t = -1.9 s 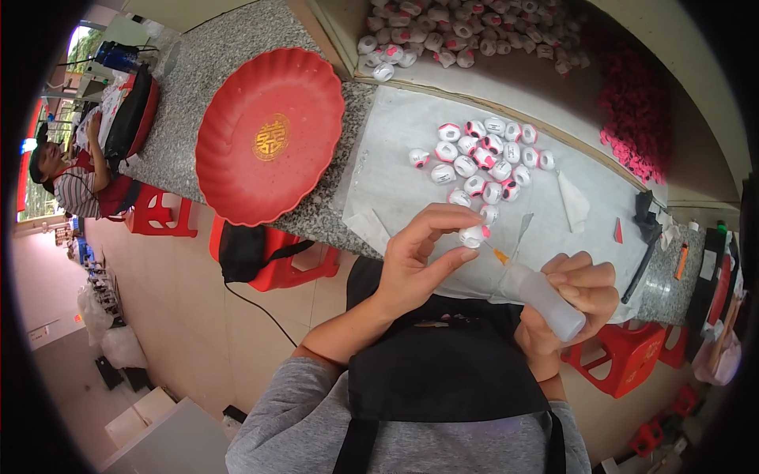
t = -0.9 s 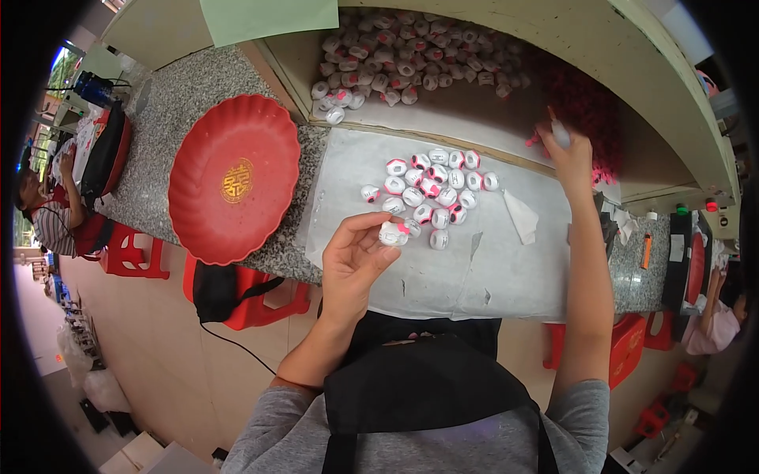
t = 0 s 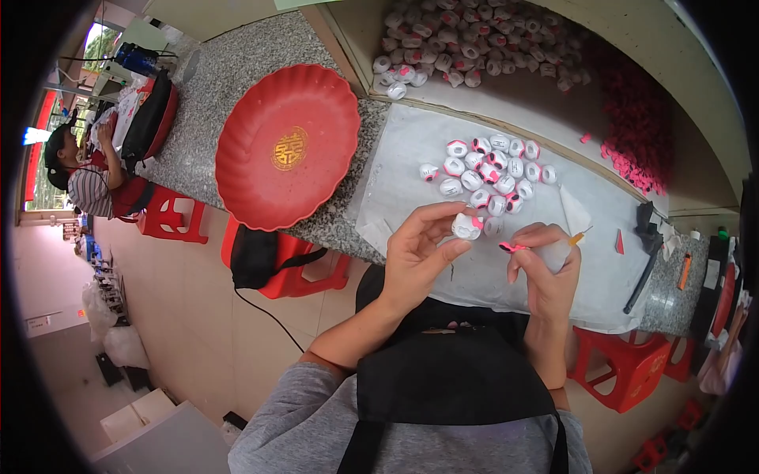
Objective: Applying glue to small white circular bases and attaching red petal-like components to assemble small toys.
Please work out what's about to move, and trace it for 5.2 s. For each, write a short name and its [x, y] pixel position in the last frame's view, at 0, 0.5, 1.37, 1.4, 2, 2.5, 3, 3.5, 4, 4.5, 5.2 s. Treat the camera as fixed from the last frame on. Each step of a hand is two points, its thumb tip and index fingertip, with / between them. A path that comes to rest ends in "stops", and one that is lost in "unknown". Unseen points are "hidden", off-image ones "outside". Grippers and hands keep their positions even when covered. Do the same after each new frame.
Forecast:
translucent glue bottle with orange nozzle: [553, 255] [541, 252] [523, 258] [525, 257] [526, 261] [524, 262] [526, 258] [526, 251] [525, 256] [529, 254] [538, 242]
white toy head with pink bow: [467, 225] [480, 237] [485, 253] [487, 253] [487, 260] [486, 254] [489, 252] [489, 245] [489, 255] [489, 251] [456, 192]
small pink and black toy part: [511, 246] [486, 256] [484, 263] [486, 264] [488, 268] [487, 263] [489, 261] [490, 254] hidden hidden hidden
left hand: [466, 247]/[461, 208] [473, 254]/[473, 224] [474, 271]/[484, 241] [475, 272]/[485, 242] [476, 272]/[481, 253] [473, 267]/[483, 240] [475, 265]/[486, 238] [476, 260]/[486, 232] [481, 265]/[487, 242] [479, 263]/[486, 241] [448, 202]/[451, 178]
right hand: [518, 249]/[523, 242] [500, 258]/[510, 251] [476, 274]/[488, 231] [479, 274]/[489, 233] [484, 273]/[490, 246] [486, 268]/[489, 235] [489, 266]/[490, 234] [491, 258]/[492, 228] [490, 267]/[492, 239] [493, 259]/[495, 233] [512, 239]/[519, 206]

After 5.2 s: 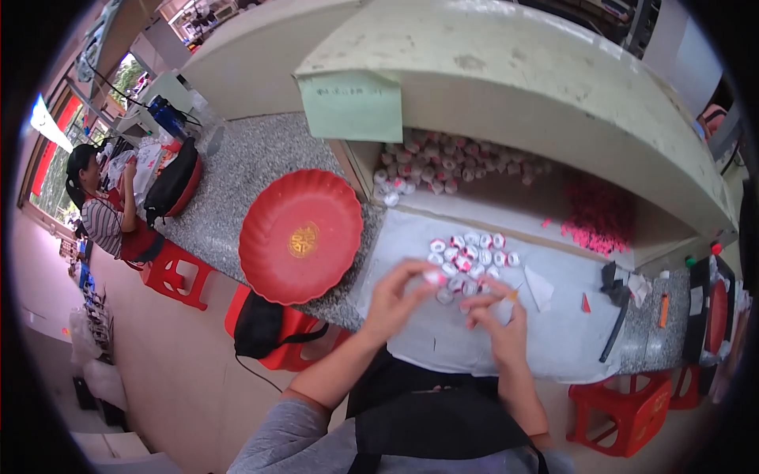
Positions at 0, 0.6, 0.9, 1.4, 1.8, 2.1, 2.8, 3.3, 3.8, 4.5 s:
translucent glue bottle with orange nozzle: [503, 310] [576, 303] [569, 314] [547, 311] [526, 331] [513, 345] [508, 353] stops
white toy head with pink bow: [435, 277] [417, 248] [409, 235] stops
white toy head with pink bow: hidden hidden hidden [461, 286] [446, 306] [449, 305] [455, 310] stops
left hand: [428, 285]/[431, 267] [490, 212]/[496, 192] [527, 180]/[532, 172] [474, 297]/[479, 272] [445, 314]/[454, 293] [444, 318]/[451, 294] [453, 324]/[452, 294] [453, 325]/[453, 294] [457, 329]/[458, 298] [459, 328]/[462, 300]
right hand: [481, 310]/[487, 284] [560, 303]/[569, 282] [561, 321]/[572, 301] [542, 324]/[549, 297] [525, 341]/[544, 315] [502, 365]/[530, 331] [476, 372]/[517, 343] [486, 367]/[522, 344] [482, 370]/[521, 348] [477, 370]/[516, 343]

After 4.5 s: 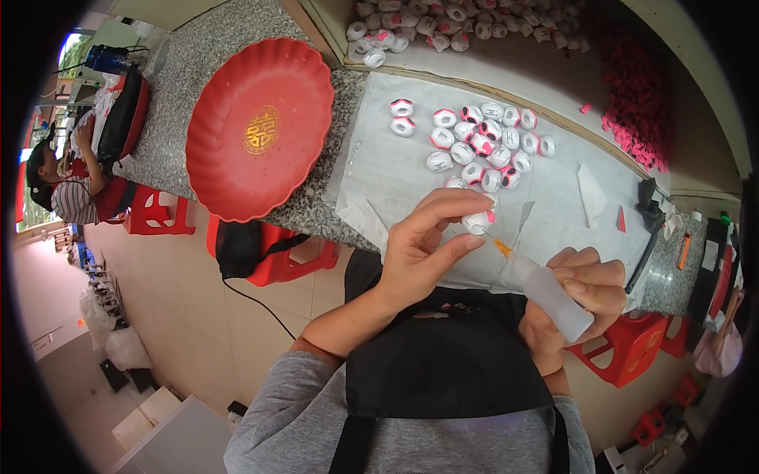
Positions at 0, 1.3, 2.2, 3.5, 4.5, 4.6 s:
translucent glue bottle with orange nozzle: [553, 300] [531, 196] [539, 224] [527, 239] stops
white toy head with pink bow: [478, 219] [472, 209] [473, 218] [489, 237] [484, 239] [482, 233]
small pink and black toy part: hidden [485, 191] [482, 230] [487, 246] stops
left hand: [477, 244]/[481, 204] [472, 233]/[474, 185] [479, 243]/[481, 206] [475, 254]/[486, 223] stops
right hand: [507, 318]/[565, 287] [501, 198]/[499, 193] [500, 230]/[507, 228] [487, 256]/[492, 220] stops

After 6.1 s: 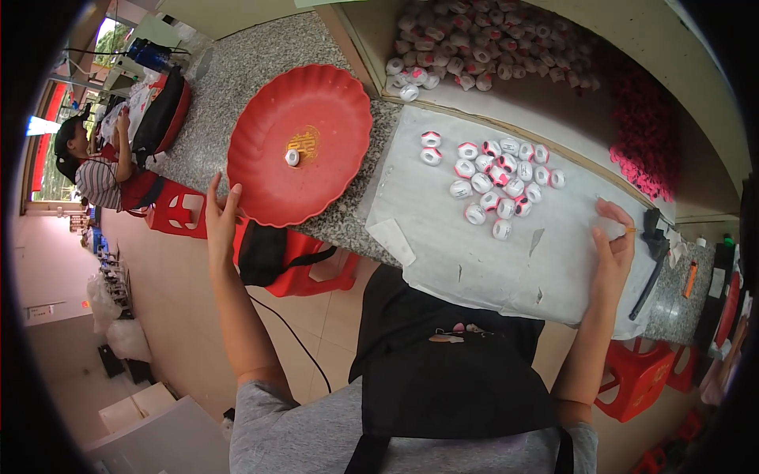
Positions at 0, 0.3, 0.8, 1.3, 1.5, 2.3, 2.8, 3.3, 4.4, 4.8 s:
white toy head with pink bow: [292, 158] [286, 159] [357, 288] [402, 256] hidden hidden hidden hidden hidden hidden
red scalloped plastic tray: [299, 145] [293, 153] [319, 305] [383, 278] [392, 277] [361, 287] [274, 228] [303, 169] stops
bunch of assembled white and pink toy heads: [502, 178] [502, 178] [482, 178] [465, 201] [415, 264] [334, 307] [255, 250] [311, 153] stops
bunch of unassembled white toy heads: [451, 66] [451, 66] [451, 66] [451, 66] [451, 66] [451, 66] [451, 66] [451, 66] [486, 84] [505, 141]
left hand: [236, 189]/[219, 175] [229, 201]/[225, 183] [250, 322]/[248, 296] [309, 276]/[310, 247] [321, 274]/[323, 242] [288, 297]/[289, 271] [206, 262]/[203, 233] [306, 125]/[294, 88] [450, 59]/[419, 44] [490, 112]/[490, 91]
right hand: [597, 231]/[614, 205] [547, 216]/[556, 184] [501, 165]/[509, 138] [466, 193]/[478, 161] [421, 266]/[424, 241] [345, 343]/[334, 336] [485, 309]/[476, 304] [622, 314]/[633, 302] [505, 47]/[518, 30] [518, 103]/[519, 91]

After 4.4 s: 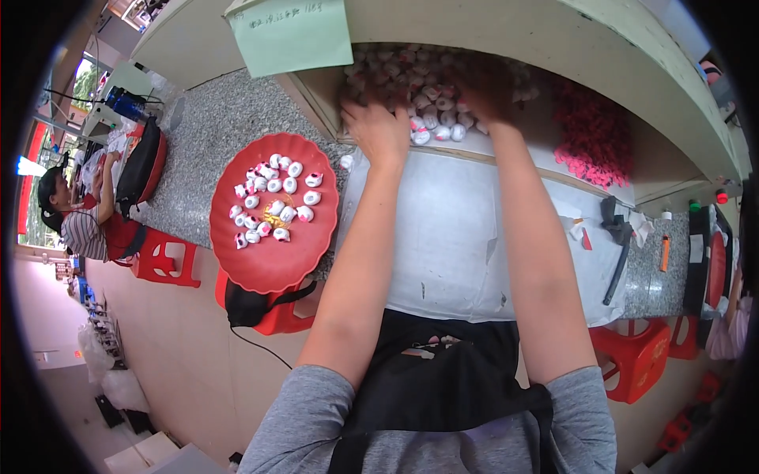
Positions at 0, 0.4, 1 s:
bunch of unassembled white toy heads: [433, 115] [452, 164] [449, 172]
left hand: [400, 97]/[371, 86] [436, 141]/[434, 122] [387, 152]/[384, 132]
right hand: [451, 76]/[462, 57] [464, 127]/[465, 116] [458, 301]/[441, 281]

